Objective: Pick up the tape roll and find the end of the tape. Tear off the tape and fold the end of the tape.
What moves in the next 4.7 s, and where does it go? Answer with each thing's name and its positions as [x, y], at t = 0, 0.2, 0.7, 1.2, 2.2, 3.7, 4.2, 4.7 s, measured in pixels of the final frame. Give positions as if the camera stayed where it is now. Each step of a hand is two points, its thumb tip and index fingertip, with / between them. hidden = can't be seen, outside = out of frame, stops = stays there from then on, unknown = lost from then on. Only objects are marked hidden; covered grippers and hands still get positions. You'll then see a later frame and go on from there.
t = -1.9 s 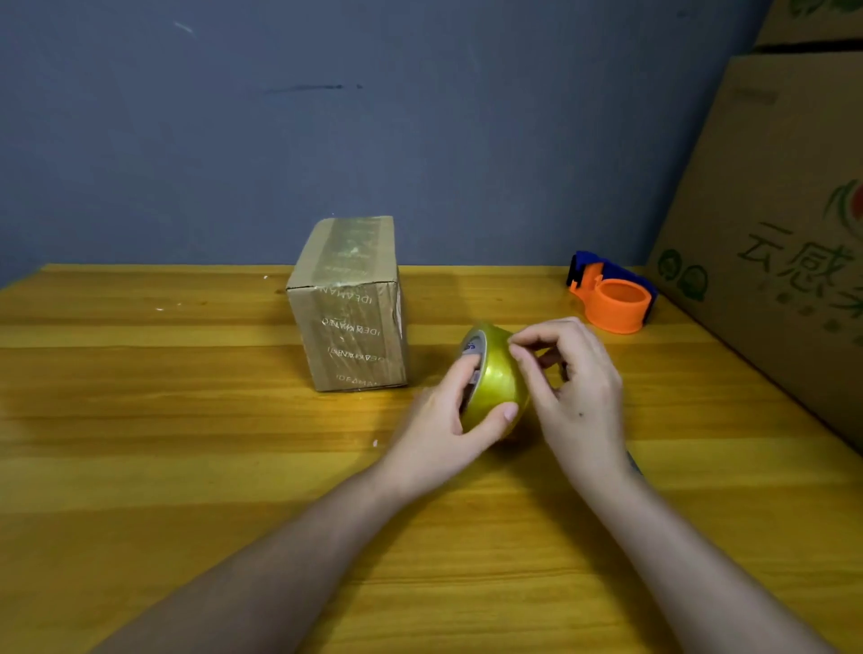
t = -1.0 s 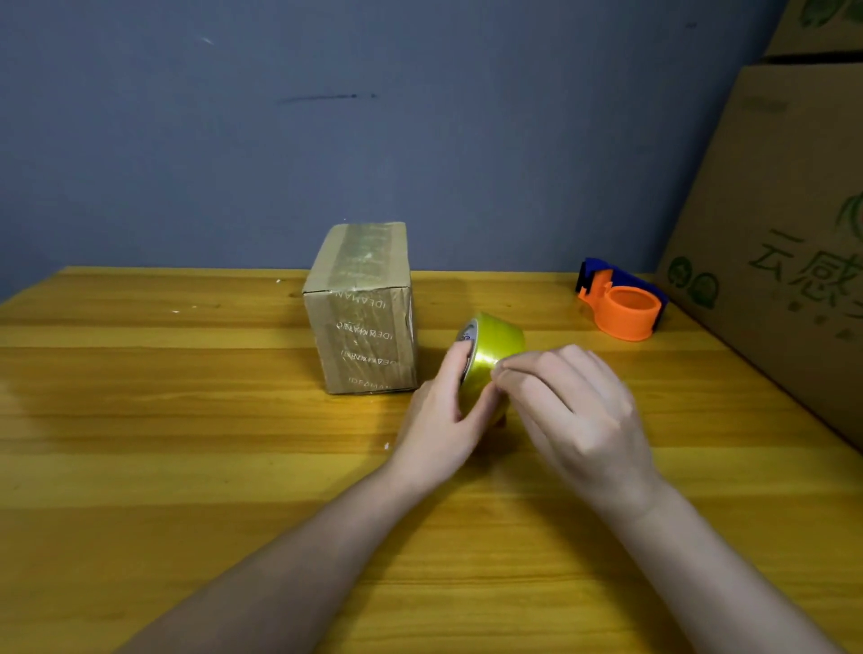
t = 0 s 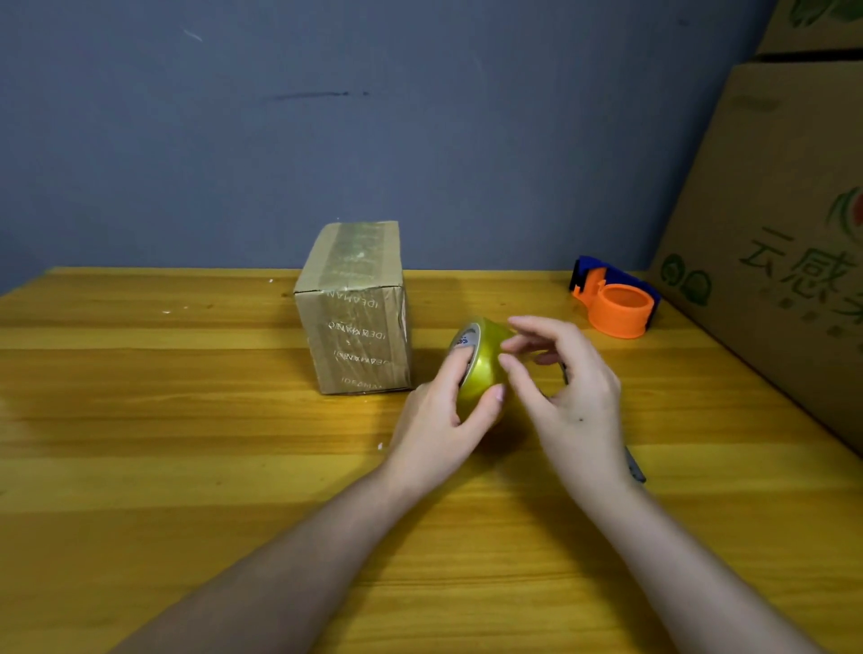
yellowish clear tape roll: [483, 364] [486, 366] [482, 364] [491, 382] [493, 370] [480, 415] [474, 403] [478, 403]
left hand: [505, 384]/[490, 342] [506, 384]/[492, 343] [508, 377]/[481, 377] [516, 372]/[510, 383] [515, 358]/[499, 360] [484, 296]/[472, 292] [474, 269]/[469, 288] [469, 262]/[462, 287]
right hand: [503, 354]/[508, 314] [513, 346]/[517, 331] [511, 349]/[518, 352] [528, 344]/[529, 346] [532, 350]/[539, 345] [481, 277]/[493, 252] [494, 281]/[498, 287] [503, 276]/[494, 272]

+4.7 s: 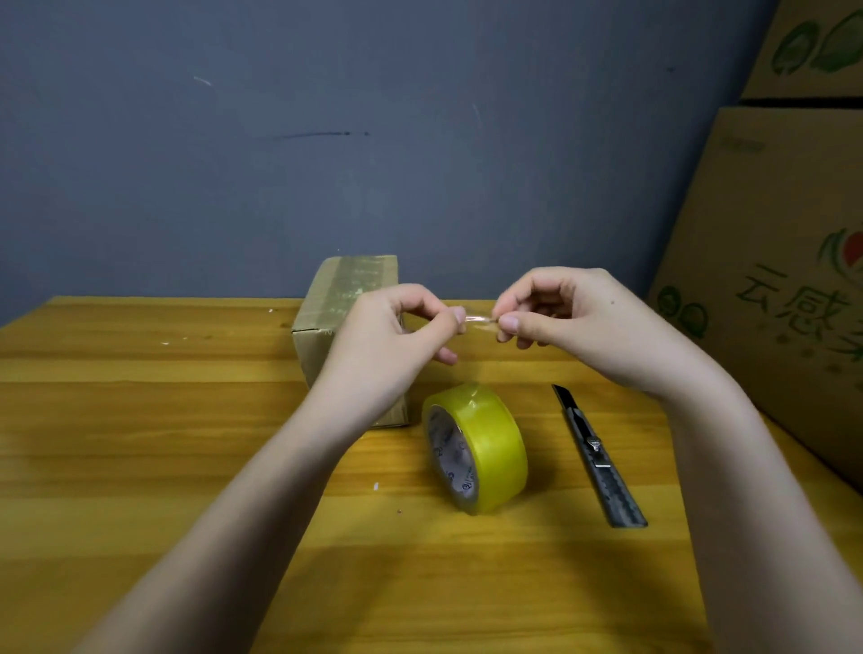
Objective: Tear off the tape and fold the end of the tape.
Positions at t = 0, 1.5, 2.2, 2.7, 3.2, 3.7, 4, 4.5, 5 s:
yellowish clear tape roll: [475, 448] [467, 444] [453, 452] [462, 444] [460, 447] [466, 448] [461, 440] [463, 442] [462, 447]
left hand: [465, 306]/[458, 330] [453, 314]/[462, 335] [447, 309]/[450, 330] [445, 316]/[452, 334] [437, 314]/[447, 332] [441, 317]/[449, 339] [448, 315]/[454, 339] [446, 288]/[446, 299] [462, 326]/[465, 331]
right hand: [499, 319]/[490, 315] [480, 332]/[492, 307] [493, 315]/[479, 315] [473, 332]/[474, 324] [470, 334]/[469, 315] [472, 323]/[472, 324] [468, 326]/[468, 328] [474, 322]/[473, 328] [480, 318]/[477, 323]

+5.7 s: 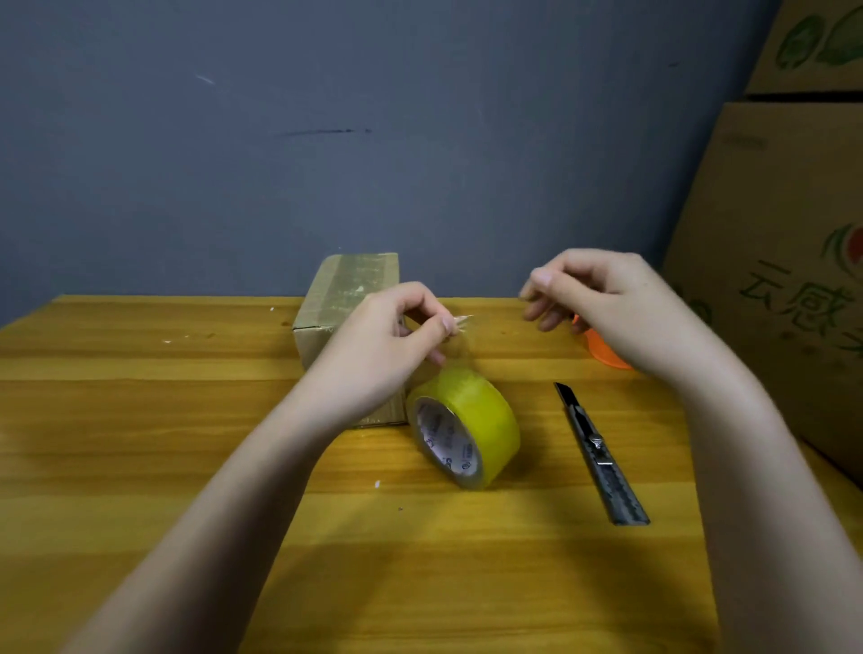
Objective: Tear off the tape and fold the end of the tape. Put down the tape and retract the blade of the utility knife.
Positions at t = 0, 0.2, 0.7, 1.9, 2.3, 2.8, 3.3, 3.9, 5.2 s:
yellowish clear tape roll: [462, 429] [457, 423] [464, 444] [475, 443] [480, 432] [475, 424] [464, 421] [473, 435] [488, 307]
left hand: [451, 316]/[453, 332] [459, 319]/[459, 333] [460, 313]/[444, 330] [494, 392]/[504, 431] [503, 410]/[501, 438] [510, 440]/[494, 460] [495, 452]/[478, 476] [506, 466]/[480, 492] [502, 331]/[505, 314]
right hand: [527, 277]/[520, 294] [459, 338]/[453, 324] [468, 316]/[463, 325] [497, 319]/[502, 325] [500, 341]/[498, 354] [491, 365]/[499, 373] [495, 360]/[477, 371] [485, 356]/[441, 360] [519, 313]/[506, 317]

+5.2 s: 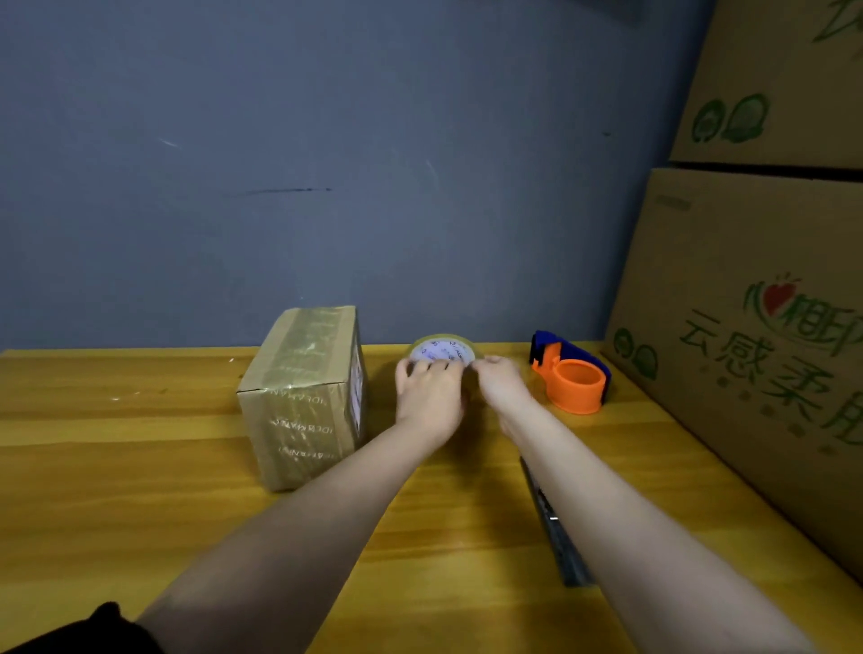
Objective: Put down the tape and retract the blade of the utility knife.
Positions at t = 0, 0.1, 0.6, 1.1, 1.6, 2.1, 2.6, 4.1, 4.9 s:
yellowish clear tape roll: [442, 359] [445, 364] [486, 368] [496, 370] [495, 381] stops
black and silver utility knife: [554, 523] [554, 523] [554, 523] [554, 523] [554, 523] [551, 523] [488, 452] [409, 447] [418, 438]
left hand: [456, 383]/[460, 364] [450, 390]/[461, 368] [483, 385]/[495, 365] [497, 402]/[505, 365] [534, 488]/[514, 436] [567, 527]/[516, 469] [482, 464]/[471, 426] [421, 470]/[440, 471] [422, 462]/[421, 493]
right hand: [473, 364]/[462, 368] [461, 366]/[461, 377] [489, 359]/[505, 375] [504, 359]/[533, 373] [520, 411]/[547, 407] [519, 476]/[557, 496] [470, 421]/[475, 434] [404, 446]/[388, 421] [412, 433]/[394, 438]

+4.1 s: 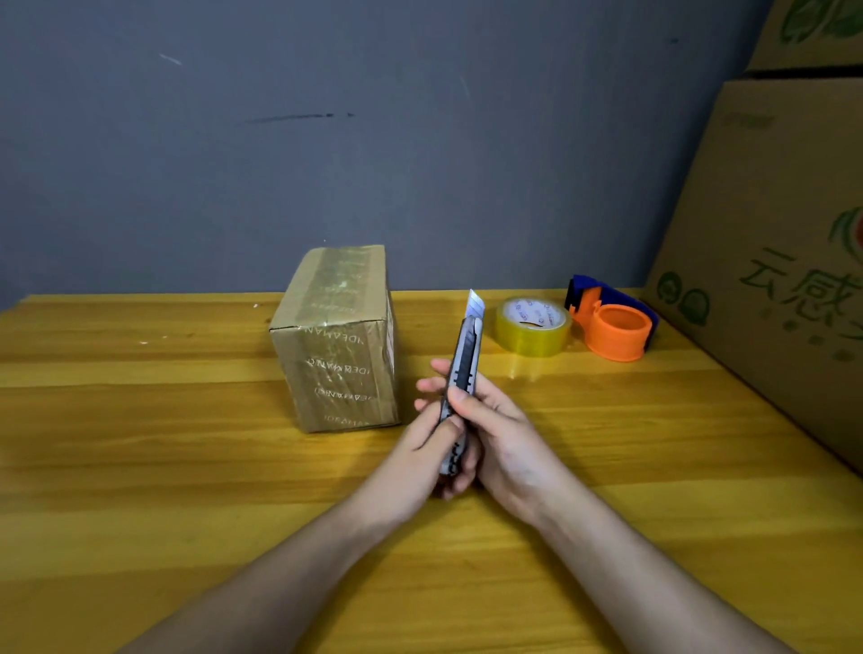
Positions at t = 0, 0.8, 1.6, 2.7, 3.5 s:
black and silver utility knife: [462, 384] [475, 373] [466, 377] [472, 341] [472, 340]
left hand: [464, 413]/[483, 414] [465, 405]/[467, 435] [466, 434]/[482, 426] [465, 357]/[462, 348] [470, 364]/[462, 354]
right hand: [447, 387]/[429, 362] [455, 375]/[437, 379] [435, 415]/[430, 363] [459, 346]/[467, 338] [469, 344]/[490, 343]

